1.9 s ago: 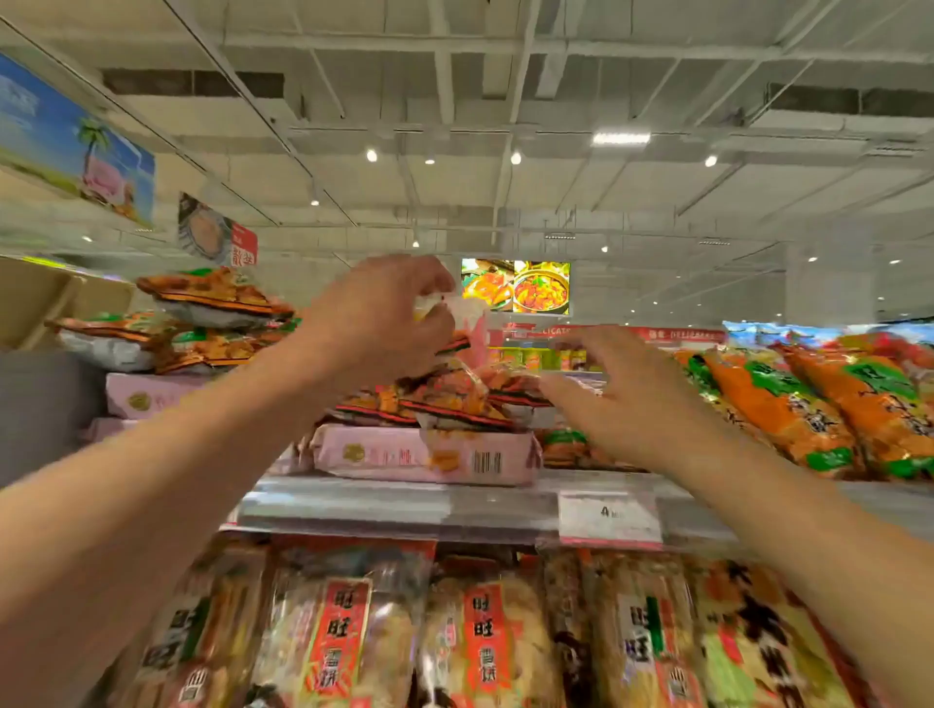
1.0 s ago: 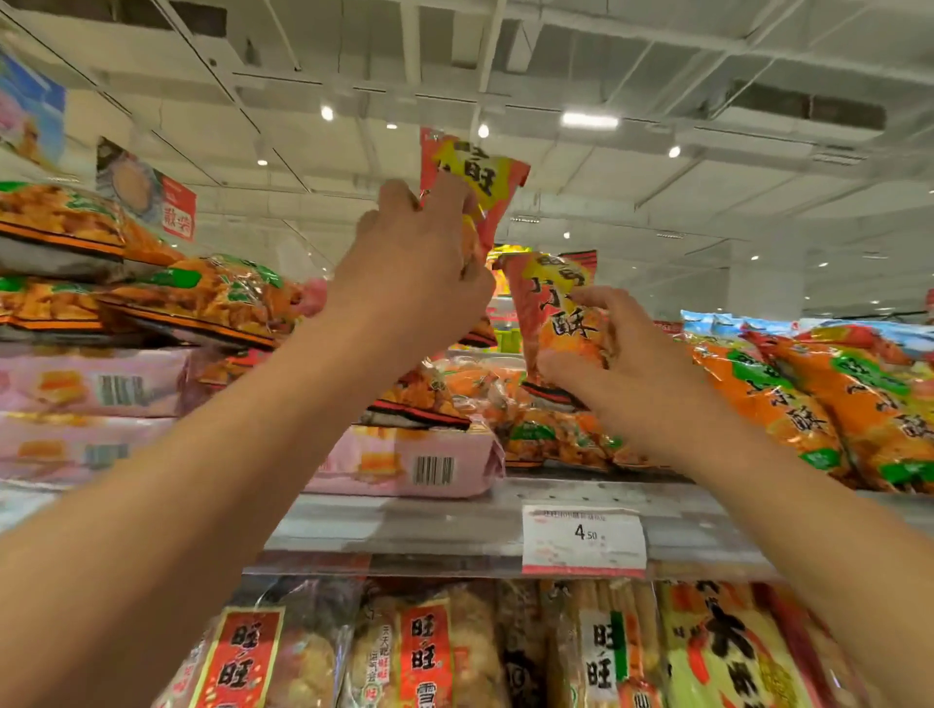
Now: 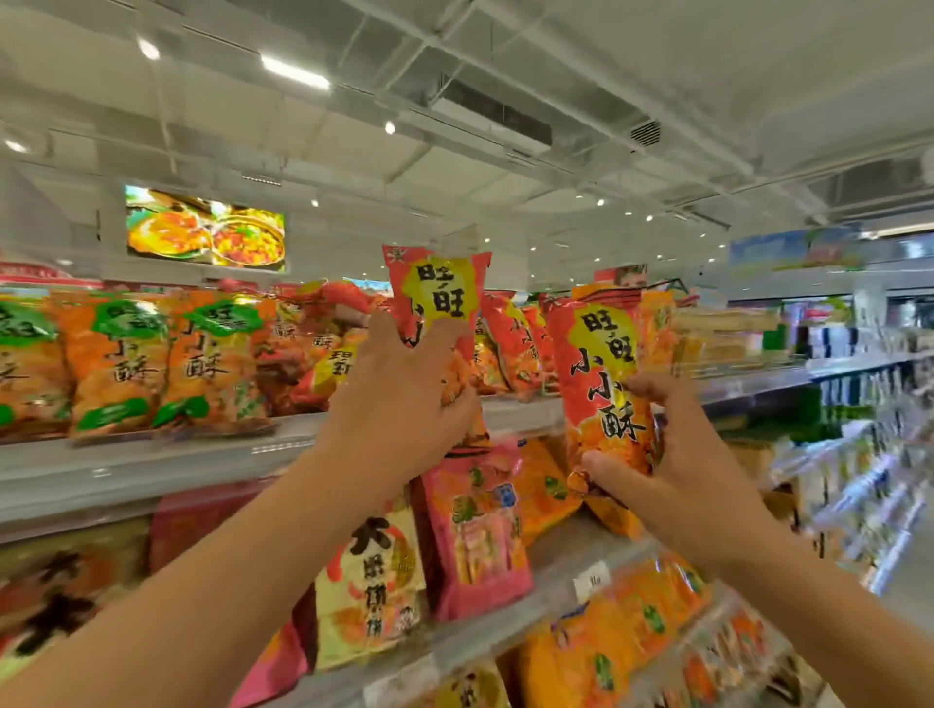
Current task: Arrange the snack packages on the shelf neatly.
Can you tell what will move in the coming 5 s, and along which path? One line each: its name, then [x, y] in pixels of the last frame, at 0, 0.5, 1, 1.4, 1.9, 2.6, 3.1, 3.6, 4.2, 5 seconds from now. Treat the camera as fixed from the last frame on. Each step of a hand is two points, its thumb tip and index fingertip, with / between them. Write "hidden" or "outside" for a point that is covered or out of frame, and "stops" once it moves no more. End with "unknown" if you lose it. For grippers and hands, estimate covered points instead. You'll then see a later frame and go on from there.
red Want Want snack bag: [438, 333] [471, 305] [492, 324] [483, 336] [490, 338] stops
red Want Want snack bag: [603, 387] [541, 315] [562, 318] [542, 328] [539, 336] stops
left hand: [473, 382]/[468, 318] [498, 333]/[488, 294] [528, 354]/[499, 318] [512, 370]/[490, 330] [519, 364]/[493, 324] [517, 362]/[495, 321] [267, 500]/[223, 465] outside unknown
right hand: [581, 458]/[623, 381] [527, 353]/[552, 304] [558, 348]/[575, 313] [534, 351]/[542, 313] [526, 371]/[532, 330] [536, 368]/[540, 340] [354, 446]/[316, 404] outside outside unknown

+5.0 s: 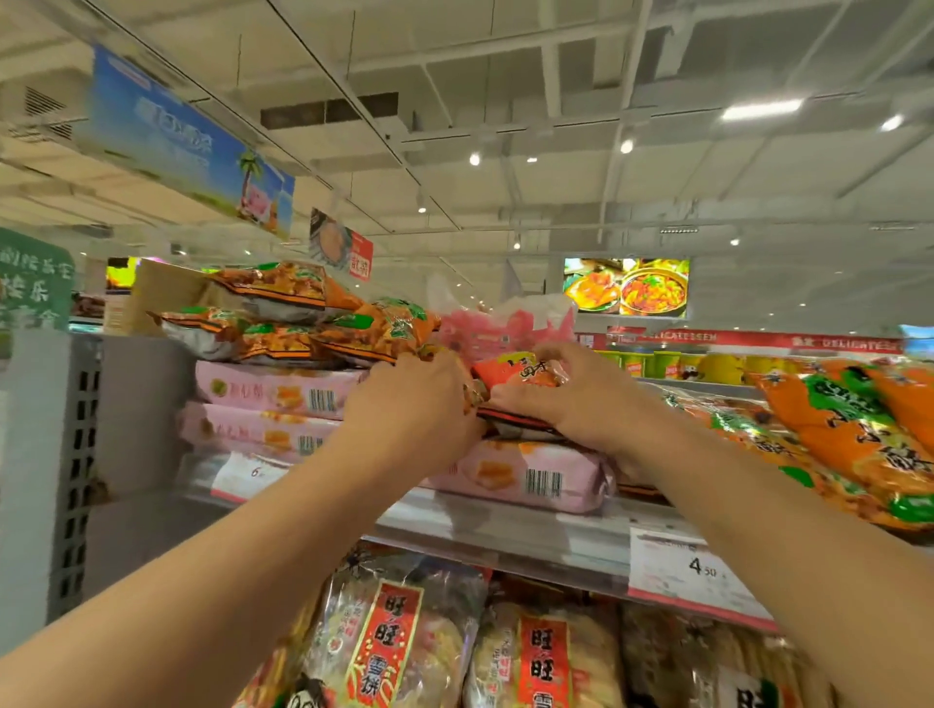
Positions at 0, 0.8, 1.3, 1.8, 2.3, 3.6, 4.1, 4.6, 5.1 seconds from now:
red Want Want snack bag: [460, 382] [621, 324] outside outside outside outside stops
red Want Want snack bag: [522, 385] [777, 370] hidden hidden outside outside stops
left hand: [489, 412]/[436, 380] [636, 419]/[611, 347] outside unknown
right hand: [488, 386]/[524, 345] [746, 451]/[837, 333] unknown

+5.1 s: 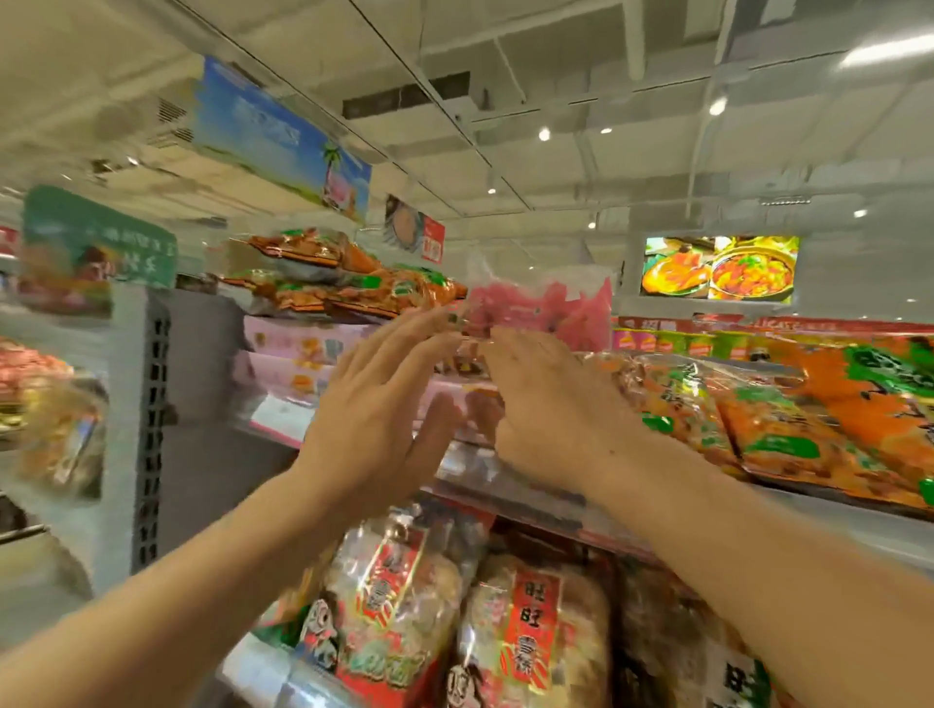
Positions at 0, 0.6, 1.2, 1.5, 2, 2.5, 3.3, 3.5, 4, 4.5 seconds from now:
orange and green snack bag: [309, 250] [247, 219] [309, 212] [402, 215] [889, 308] outside outside outside outside outside
orange and green snack bag: [401, 290] [362, 285] [404, 258] [509, 262] outside outside outside stops
left hand: [452, 394]/[459, 342] [330, 225]/[310, 198] [332, 233]/[303, 163] [428, 253]/[407, 174] outside/[854, 250] outside outside outside outside [595, 498]/[614, 448]
right hand: [479, 399]/[474, 347] [340, 276]/[397, 258] [364, 288]/[386, 240] [463, 325]/[483, 258] outside outside outside outside outside [642, 503]/[625, 408]

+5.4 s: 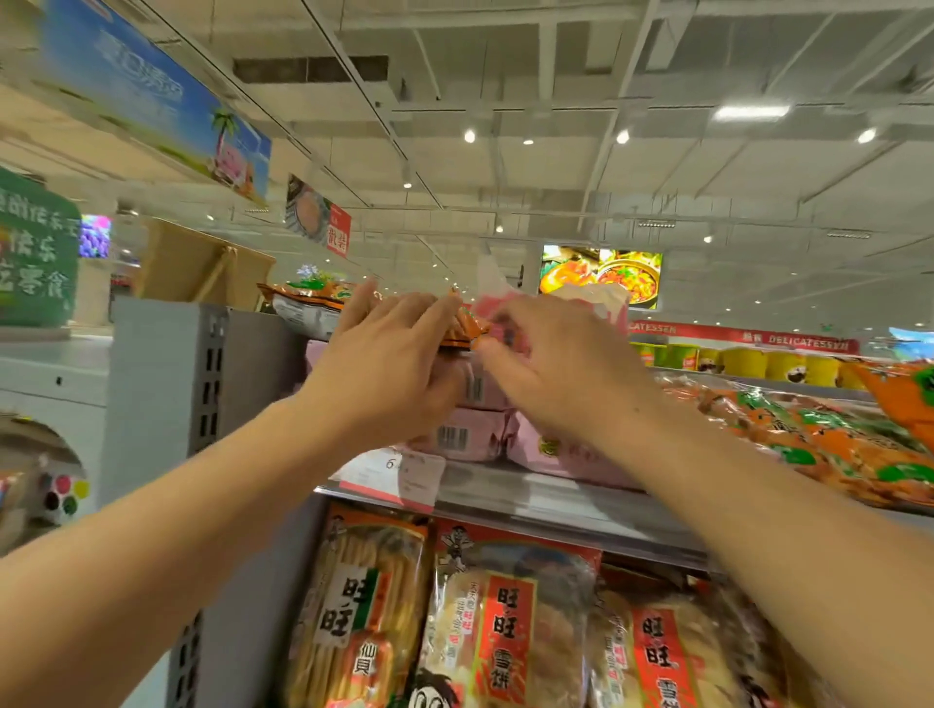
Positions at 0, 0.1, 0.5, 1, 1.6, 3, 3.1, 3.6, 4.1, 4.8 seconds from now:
orange and green snack bag: [306, 305] [306, 305] [351, 320] [392, 257] [796, 361] outside outside outside stops
orange and green snack bag: [461, 324] [438, 312] [424, 308] [461, 255] [919, 365] outside outside outside stops
left hand: [461, 363]/[455, 304] [429, 320]/[425, 280] [382, 299]/[331, 298] [422, 278]/[371, 249] [847, 423]/[788, 374] outside outside outside outside outside
right hand: [482, 333]/[488, 324] [439, 313]/[442, 306] [421, 339]/[426, 308] [426, 328]/[455, 251] [855, 501]/[899, 396] outside outside outside outside outside

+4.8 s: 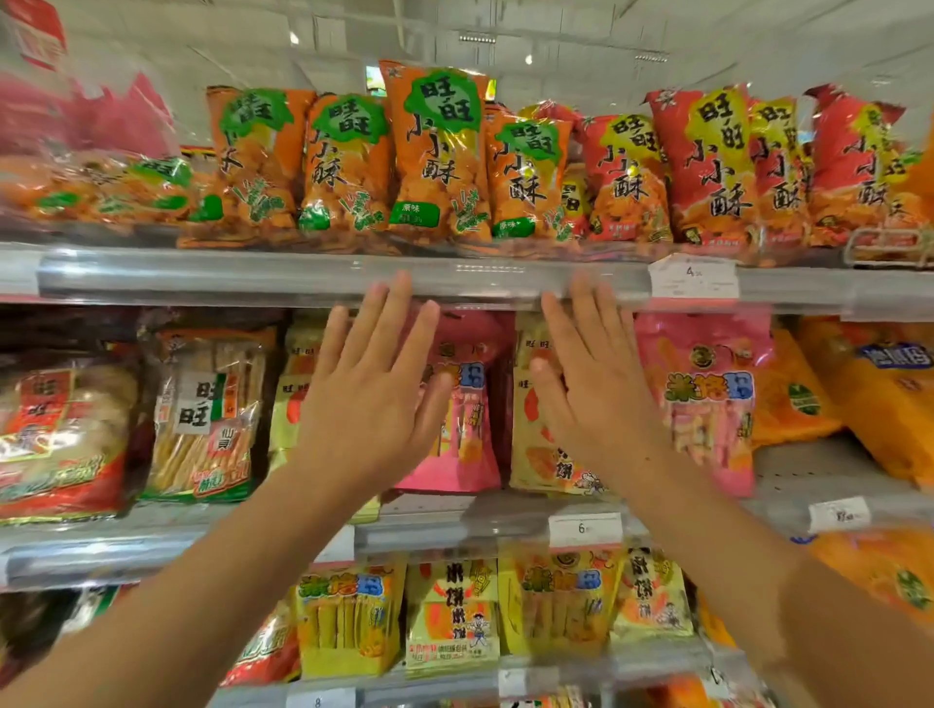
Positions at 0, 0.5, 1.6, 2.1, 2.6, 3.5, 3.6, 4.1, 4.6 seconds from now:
pink snack stick pack: [455, 406] [455, 406] [444, 400] [445, 390] [328, 406] [481, 411] [517, 419] [569, 400] [545, 408]
pale yellow rice cracker pack: [552, 416] [552, 416] [561, 402] [562, 400] [452, 405] [438, 408] stops
left hand: [440, 372]/[423, 302] [420, 583]/[414, 512] [467, 456]/[388, 430] [470, 441]/[413, 412] [364, 468]/[296, 443] [488, 495]/[424, 430] [522, 508]/[464, 435] [571, 467]/[548, 428] [553, 465]/[518, 407]
right hand: [541, 355]/[552, 289] [529, 550]/[542, 506] [561, 462]/[612, 413] [564, 462]/[603, 423] [462, 455]/[499, 416] [470, 466]/[496, 442] [512, 472]/[534, 449] [595, 424]/[605, 418] [578, 427]/[586, 402]

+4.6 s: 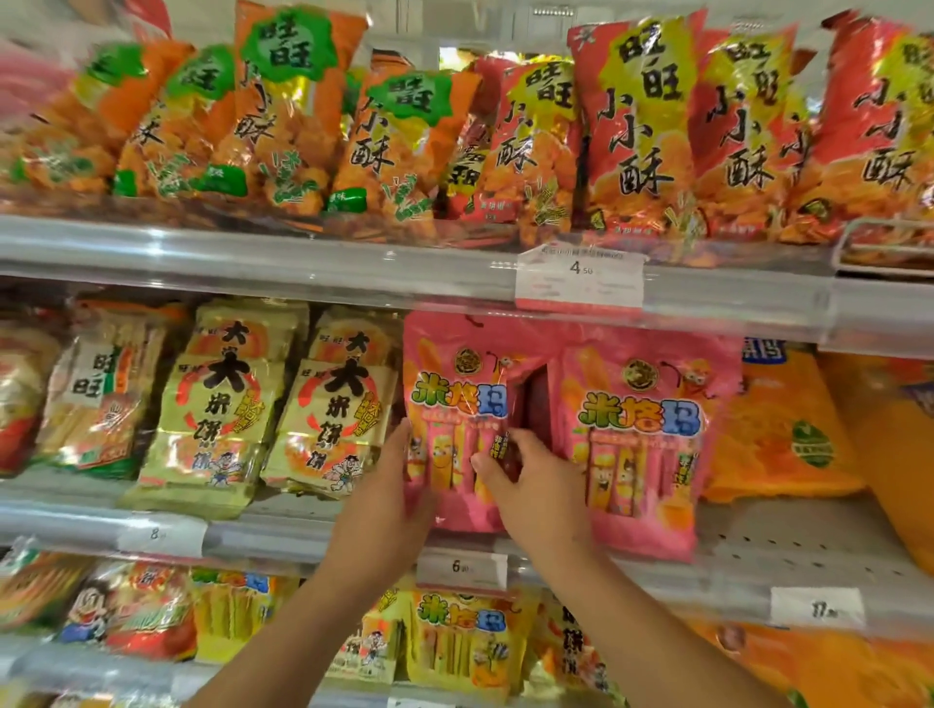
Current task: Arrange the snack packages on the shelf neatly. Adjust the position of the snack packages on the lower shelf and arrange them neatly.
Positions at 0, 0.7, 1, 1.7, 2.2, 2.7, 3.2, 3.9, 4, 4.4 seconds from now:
pink snack stick pack: [464, 419] [489, 413] [489, 413] [489, 413] [489, 413] [489, 413] [489, 413] [489, 413] [489, 413] hidden
orange-trimmed senbei stick cracker pack: [102, 387] [102, 387] [102, 387] [102, 387] [102, 387] [102, 387] [98, 386] [60, 367] [11, 366] outside
left hand: [440, 489]/[412, 416] [280, 559]/[282, 494] [149, 559]/[141, 482] outside outside outside outside outside outside outside
right hand: [474, 448]/[506, 419] [337, 546]/[325, 494] [278, 550]/[278, 495] outside outside outside [44, 433]/[141, 405] [19, 416]/[88, 377] outside/[26, 379] outside

